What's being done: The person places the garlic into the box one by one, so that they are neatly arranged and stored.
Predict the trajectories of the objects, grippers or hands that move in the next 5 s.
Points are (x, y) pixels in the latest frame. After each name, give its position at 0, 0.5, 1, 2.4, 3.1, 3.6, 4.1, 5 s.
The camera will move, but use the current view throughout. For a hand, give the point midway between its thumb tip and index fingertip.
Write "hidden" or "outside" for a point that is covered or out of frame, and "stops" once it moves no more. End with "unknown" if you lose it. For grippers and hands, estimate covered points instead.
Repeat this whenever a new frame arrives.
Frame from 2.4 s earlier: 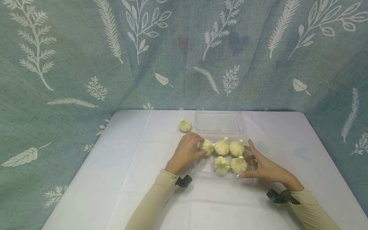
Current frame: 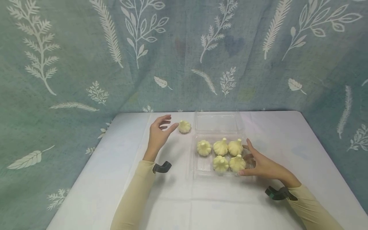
left hand: (168, 120) (167, 122) (170, 125) (176, 127) (176, 127) (176, 127) (173, 127) (176, 129)

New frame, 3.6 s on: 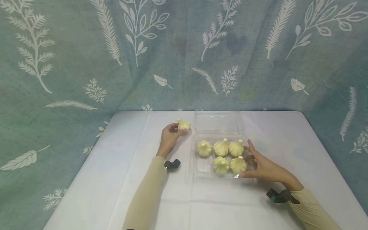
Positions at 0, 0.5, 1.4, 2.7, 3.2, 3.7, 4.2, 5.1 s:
garlic bulb: (183, 126) (182, 125) (185, 128) (194, 143) (198, 149) (202, 154) (206, 159) (207, 164)
left hand: (175, 127) (173, 127) (176, 129) (185, 144) (189, 151) (193, 155) (198, 159) (199, 164)

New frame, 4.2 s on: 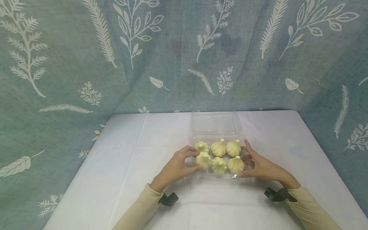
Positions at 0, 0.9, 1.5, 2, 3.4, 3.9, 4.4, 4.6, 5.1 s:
garlic bulb: (204, 160) (204, 164) (204, 165) (199, 168) stops
left hand: (195, 161) (196, 165) (195, 165) (194, 161) (166, 118) (173, 122) (179, 128) (181, 129) (182, 131)
right hand: (235, 156) (235, 156) (235, 155) (234, 156) (250, 114) (244, 118) (237, 127) (235, 129) (232, 129)

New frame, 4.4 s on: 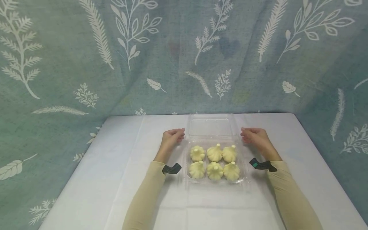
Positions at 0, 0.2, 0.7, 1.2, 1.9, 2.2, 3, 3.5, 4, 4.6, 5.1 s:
left hand: (177, 130) (179, 131) (180, 133) (180, 133) (180, 132) (180, 132) (178, 131) (177, 130) (177, 135) (178, 140) (178, 143)
right hand: (235, 130) (233, 131) (231, 132) (231, 132) (233, 132) (233, 133) (234, 134) (234, 135) (235, 140) (234, 142) (239, 142)

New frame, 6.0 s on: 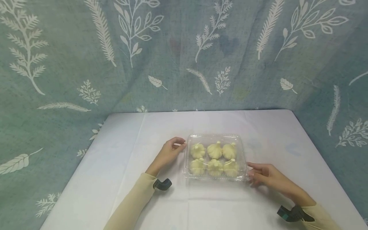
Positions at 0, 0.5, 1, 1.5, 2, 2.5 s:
garlic bulb: (198, 151) (198, 151) (198, 151) (194, 147) (193, 144) (194, 144)
garlic bulb: (198, 167) (198, 167) (198, 167) (195, 163) (193, 159) (194, 159)
clear plastic clamshell box: (215, 157) (215, 158) (213, 158) (211, 154) (210, 150) (210, 150)
left hand: (179, 142) (177, 154) (177, 177) (178, 173) (179, 169) (178, 169)
right hand: (240, 167) (239, 168) (237, 168) (235, 162) stops

